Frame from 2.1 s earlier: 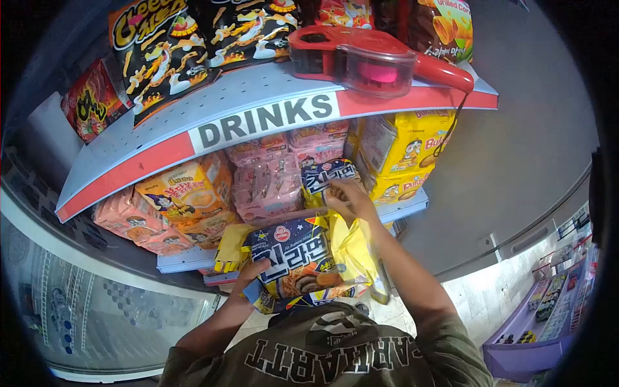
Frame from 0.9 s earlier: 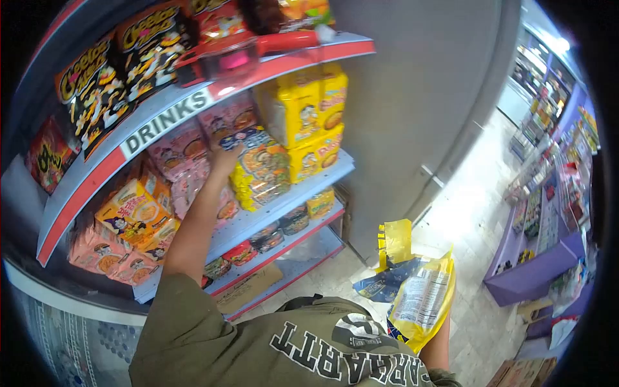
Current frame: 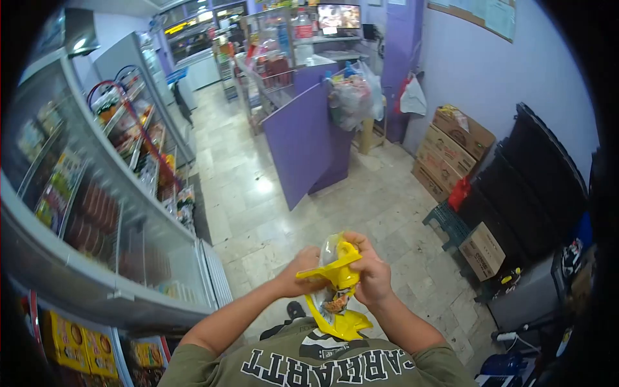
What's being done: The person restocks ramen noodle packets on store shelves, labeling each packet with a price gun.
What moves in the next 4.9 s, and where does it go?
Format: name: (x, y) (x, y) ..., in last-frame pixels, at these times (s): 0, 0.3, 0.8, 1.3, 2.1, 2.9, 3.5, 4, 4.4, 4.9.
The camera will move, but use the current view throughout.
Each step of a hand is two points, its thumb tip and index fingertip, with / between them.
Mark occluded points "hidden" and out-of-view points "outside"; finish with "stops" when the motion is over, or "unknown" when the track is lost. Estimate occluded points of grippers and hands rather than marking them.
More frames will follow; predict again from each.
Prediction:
yellow plastic multipack wrapper: (337, 288) (357, 239) (397, 171) (416, 123) (364, 59) (358, 72) (363, 82) (367, 90) (365, 73) hidden
left hand: (327, 289)/(338, 259) (350, 252)/(364, 223) (398, 169)/(400, 165) (418, 118)/(424, 111) (368, 63)/(354, 54) (354, 75)/(355, 69) (359, 84)/(356, 82) (362, 90)/(360, 89) (357, 68)/(356, 68) (365, 101)/(350, 100)
right hand: (354, 265)/(345, 234) (374, 211)/(368, 186) (400, 175)/(397, 173) (418, 126)/(416, 125) (388, 79)/(384, 73) (368, 75)/(366, 71) (367, 71)/(364, 69) (362, 69)/(360, 67) (363, 70)/(359, 68) (369, 74)/(366, 71)

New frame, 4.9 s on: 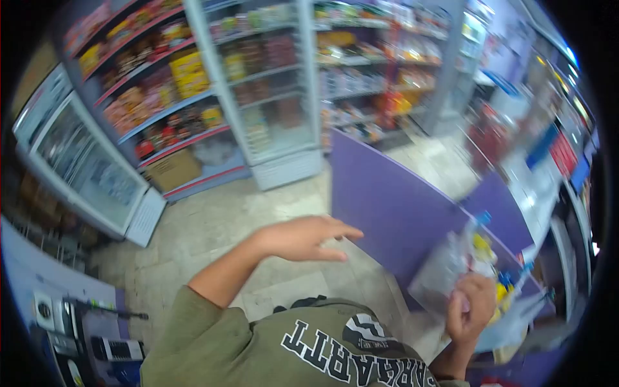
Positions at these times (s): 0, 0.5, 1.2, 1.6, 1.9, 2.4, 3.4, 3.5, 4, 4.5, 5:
red price gun: hidden hidden (133, 62) (136, 62) (141, 57) (138, 62) (128, 83) stops
left hand: (344, 260)/(359, 233) (163, 239)/(169, 220) (121, 170)/(123, 166) (118, 147)/(120, 141) (120, 134)/(125, 129) (131, 109)/(135, 104) (138, 82)/(146, 87) stops
right hand: (456, 294)/(460, 284) (206, 209)/(204, 198) (155, 78)/(153, 71) (155, 59)/(152, 51) (159, 52)/(156, 47) (157, 60)/(155, 54) (147, 100)/(150, 97) (148, 95)/(151, 93) (147, 89)/(148, 89) stops

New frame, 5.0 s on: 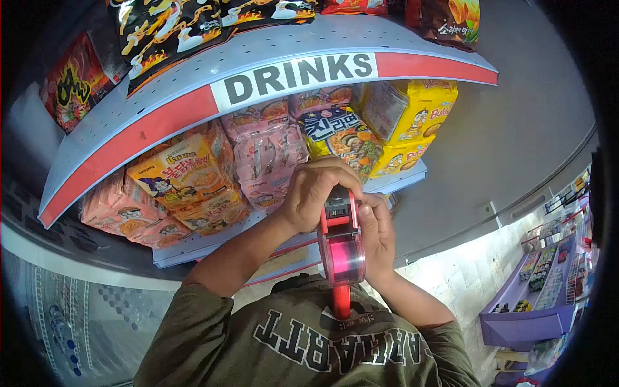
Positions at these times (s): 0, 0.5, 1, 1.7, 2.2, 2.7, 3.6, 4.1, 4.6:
red price gun: (341, 242) (376, 255) (398, 265) (411, 274) (417, 281) (420, 283) (396, 246) (402, 141) (406, 136)
left hand: (326, 172)/(354, 195) (346, 182)/(369, 200) (367, 192)/(382, 207) (376, 202)/(387, 212) (384, 206)/(393, 216) (386, 211)/(394, 216) (394, 195)/(387, 187) (342, 166)/(342, 151) (314, 171)/(325, 157)
right hand: (362, 209)/(353, 202) (375, 216)/(371, 200) (386, 221)/(378, 210) (395, 225)/(386, 212) (397, 223)/(391, 217) (400, 216)/(392, 222) (366, 278)/(365, 257) (397, 176)/(401, 171) (424, 170)/(428, 171)

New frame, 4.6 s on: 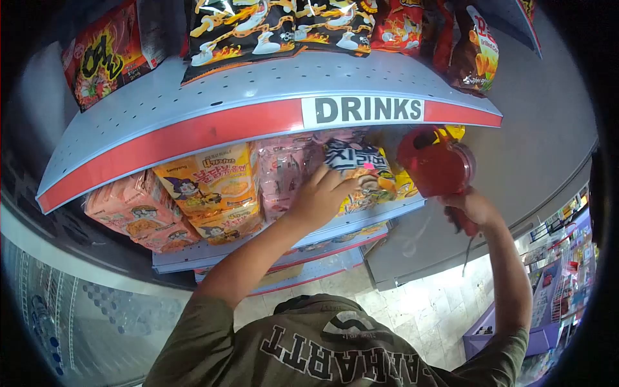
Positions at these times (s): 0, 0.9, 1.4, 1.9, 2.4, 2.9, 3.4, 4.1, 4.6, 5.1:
red price gun: (438, 171) (439, 204) (423, 213) (398, 186) (426, 186) (403, 187) (414, 197) (402, 202) (515, 180) (432, 83)
blue and yellow ramen packet: (360, 171) (296, 172) (296, 172) hidden hidden hidden hidden hidden hidden hidden
blue and yellow ramen packet: hidden (357, 167) (327, 145) (301, 162) (301, 162) hidden hidden hidden hidden hidden
blue and yellow ramen packet: hidden hidden (383, 173) (350, 182) (362, 179) (346, 153) stops
blue and yellow ramen packet: hidden hidden hidden hidden hidden (375, 182) (357, 187) (394, 234) (362, 183) (358, 186)
left hand: (344, 192)/(356, 180) (354, 195)/(357, 189) (327, 162)/(325, 155) (355, 222)/(346, 209) (359, 200)/(357, 189) (317, 167)/(319, 155) (355, 220)/(348, 207) (375, 256)/(379, 246) (356, 210)/(357, 204) (338, 200)/(330, 201)
right hand: (439, 199)/(441, 199) (438, 237)/(438, 239) (432, 242)/(425, 238) (414, 209)/(418, 206) (435, 220)/(434, 212) (416, 215)/(416, 211) (425, 223)/(425, 221) (420, 225)/(426, 218) (517, 226)/(534, 185) (479, 105)/(478, 76)

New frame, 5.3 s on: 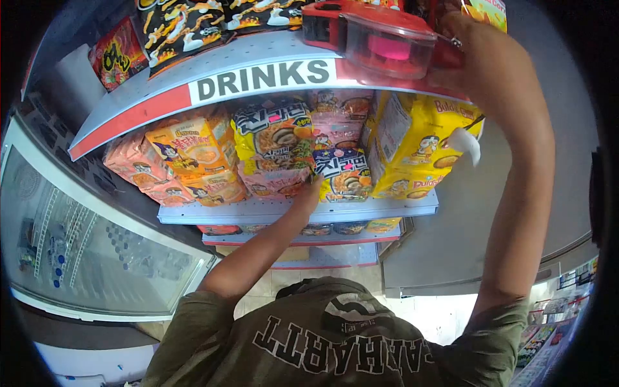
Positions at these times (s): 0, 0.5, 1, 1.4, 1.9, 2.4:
red price gun: (382, 44) (395, 46) stops
blue and yellow ramen packet: (342, 171) (345, 176) (325, 142) (273, 120) (277, 130) (404, 366)
blue and yellow ramen packet: hidden (348, 201) (330, 184) (274, 141) hidden hidden
left hand: (321, 175)/(322, 183) (338, 184)/(334, 179) (286, 163)/(284, 149) (229, 113)/(244, 123) (226, 115)/(255, 124) (379, 333)/(394, 329)
right hand: (454, 71)/(449, 28) (387, 210)/(391, 205) (380, 148)/(373, 136) (318, 99)/(310, 105) (321, 112)/(303, 117) outside/(407, 360)

